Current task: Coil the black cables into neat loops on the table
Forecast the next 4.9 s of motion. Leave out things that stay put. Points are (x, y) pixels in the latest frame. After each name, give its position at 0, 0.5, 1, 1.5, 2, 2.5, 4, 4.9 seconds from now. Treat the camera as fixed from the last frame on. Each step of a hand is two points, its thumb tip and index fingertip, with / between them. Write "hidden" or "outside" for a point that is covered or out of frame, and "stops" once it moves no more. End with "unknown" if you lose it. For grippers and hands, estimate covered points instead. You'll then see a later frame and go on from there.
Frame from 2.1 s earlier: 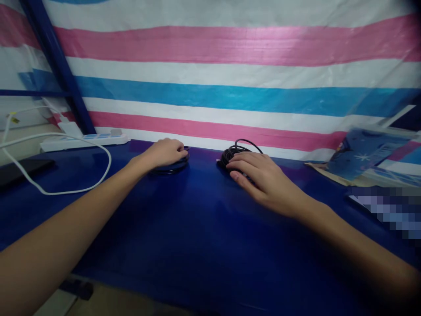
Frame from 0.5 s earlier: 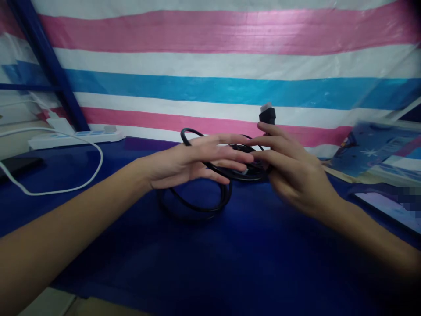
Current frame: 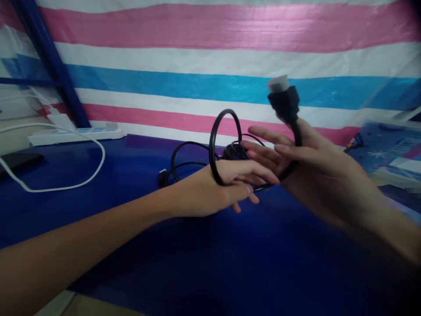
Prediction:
black HDMI cable: (227, 158) (235, 178) (225, 168) (231, 189) (241, 165) (249, 167) (252, 181) (266, 176)
left hand: (256, 190)/(276, 184) (258, 162)/(254, 163) (251, 200)/(258, 203) (257, 168)/(247, 156) (241, 131)/(225, 140) (241, 131)/(252, 119) (239, 169)/(242, 159) (269, 146)/(240, 172)
right hand: (267, 148)/(273, 107) (271, 165)/(253, 144) (265, 159)/(254, 151) (245, 169)/(250, 169) (275, 131)/(267, 146) (287, 123)/(287, 141) (251, 151)/(264, 159) (267, 149)/(270, 164)

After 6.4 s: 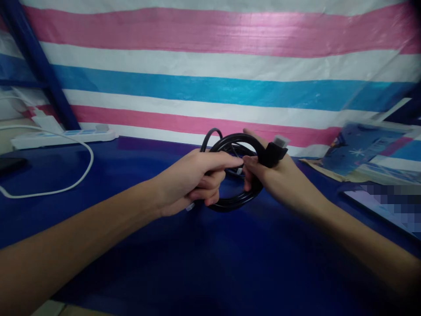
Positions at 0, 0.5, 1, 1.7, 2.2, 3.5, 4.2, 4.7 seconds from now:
black HDMI cable: (237, 169) (244, 165) (240, 162) (249, 127) (225, 161) (217, 149) (257, 144) (217, 152)
left hand: (244, 162)/(203, 178) (260, 164)/(205, 182) (237, 132)/(203, 159) (247, 151)/(233, 184) (215, 139)/(191, 159) (224, 178)/(221, 174) (259, 192)/(254, 172) (209, 141)/(183, 149)
right hand: (241, 158)/(233, 137) (246, 151)/(239, 146) (250, 139)/(245, 150) (242, 145)/(241, 146) (270, 140)/(244, 153) (224, 165)/(216, 158) (281, 125)/(312, 156) (245, 162)/(226, 156)

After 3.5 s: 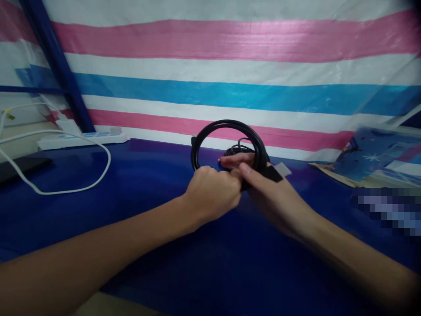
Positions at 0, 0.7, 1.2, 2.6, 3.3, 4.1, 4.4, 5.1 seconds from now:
black HDMI cable: (229, 153) (269, 149) (231, 156) (244, 187) (256, 152) (242, 162) (247, 164) (250, 195)
left hand: (235, 180)/(230, 177) (271, 194)/(265, 176) (221, 145)/(198, 152) (239, 158)/(238, 164) (254, 160)/(228, 182) (230, 155)/(206, 171) (238, 169)/(216, 176) (234, 184)/(214, 190)
right hand: (238, 168)/(228, 161) (294, 131)/(324, 162) (259, 166)/(239, 159) (265, 143)/(255, 171) (261, 147)/(267, 157) (241, 177)/(239, 178) (249, 178)/(246, 179) (249, 200)/(238, 198)

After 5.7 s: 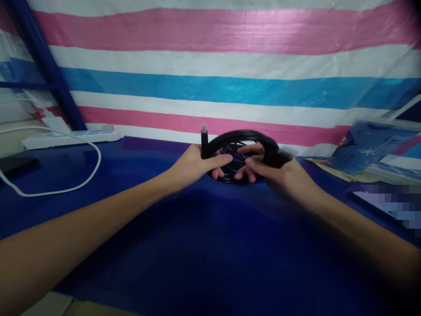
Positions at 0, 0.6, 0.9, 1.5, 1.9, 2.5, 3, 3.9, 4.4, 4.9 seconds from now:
black HDMI cable: (240, 155) (223, 171) (242, 153) (161, 149) (161, 144) (160, 142) (160, 147) (156, 146) stops
black HDMI cable: (244, 153) (244, 153) (244, 153) (244, 153) (244, 153) (244, 153) (244, 153) (249, 150) (231, 146) (238, 171)
left hand: (233, 160)/(220, 171) (215, 160)/(212, 159) (225, 150)/(221, 155) (159, 142)/(163, 143) (165, 136)/(155, 124) (187, 145)/(178, 139) (177, 153)/(171, 151) (249, 145)/(242, 144) (210, 135)/(218, 142) (232, 154)/(239, 143)
right hand: (243, 161)/(238, 155) (230, 174)/(228, 165) (251, 152)/(256, 159) (228, 179)/(224, 163) (230, 178)/(224, 170) (228, 187)/(219, 183) (250, 164)/(243, 159) (246, 168)/(236, 162) (258, 153)/(250, 145) (251, 151)/(247, 173)

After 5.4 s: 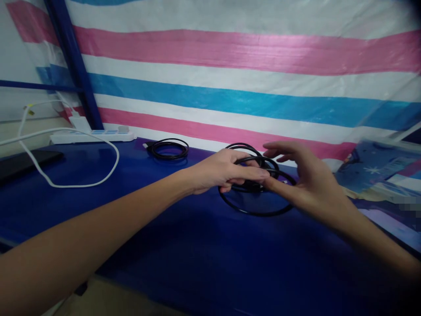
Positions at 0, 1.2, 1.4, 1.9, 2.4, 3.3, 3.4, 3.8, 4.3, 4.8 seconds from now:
black HDMI cable: (255, 183) (279, 157) (270, 162) (263, 163) (256, 175) (267, 166) (264, 178) (263, 188) (279, 178) (307, 154)
left hand: (279, 175)/(262, 174) (249, 162)/(259, 163) (240, 169)/(250, 166) (248, 155)/(252, 155) (278, 172)/(269, 179) unknown
right hand: (257, 174)/(260, 149) (235, 186)/(224, 164) (240, 184)/(230, 183) (259, 159)/(267, 188) (258, 168)/(258, 165) (272, 151)/(274, 154) (267, 161)/(267, 163) (265, 167)/(268, 149) (269, 160)/(276, 167) (291, 146)/(290, 140)

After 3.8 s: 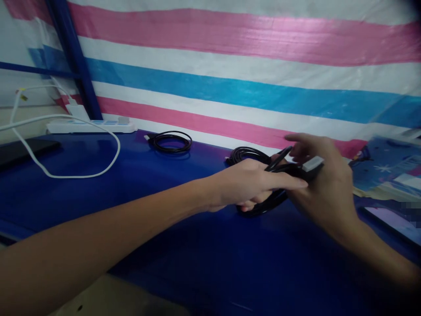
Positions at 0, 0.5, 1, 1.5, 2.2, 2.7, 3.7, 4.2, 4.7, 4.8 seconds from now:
black HDMI cable: (273, 184) (291, 174) (323, 150) (281, 179) (256, 151) (275, 171) (248, 166) (239, 173) (239, 168) (239, 173)
left hand: (327, 184)/(267, 188) (255, 119)/(255, 135) (268, 194)/(274, 164) (316, 202)/(261, 198) (243, 137)/(213, 153) (266, 193)/(249, 194) (233, 165)/(238, 159) (224, 174)/(231, 171) (232, 164)/(226, 166) (232, 165)/(227, 167)
right hand: (277, 162)/(281, 143) (283, 154)/(291, 162) (306, 140)/(306, 133) (288, 162)/(280, 148) (260, 166)/(251, 166) (264, 172)/(267, 189) (244, 163)/(242, 162) (249, 177)/(253, 172) (249, 175)/(252, 169) (247, 173)/(250, 169)

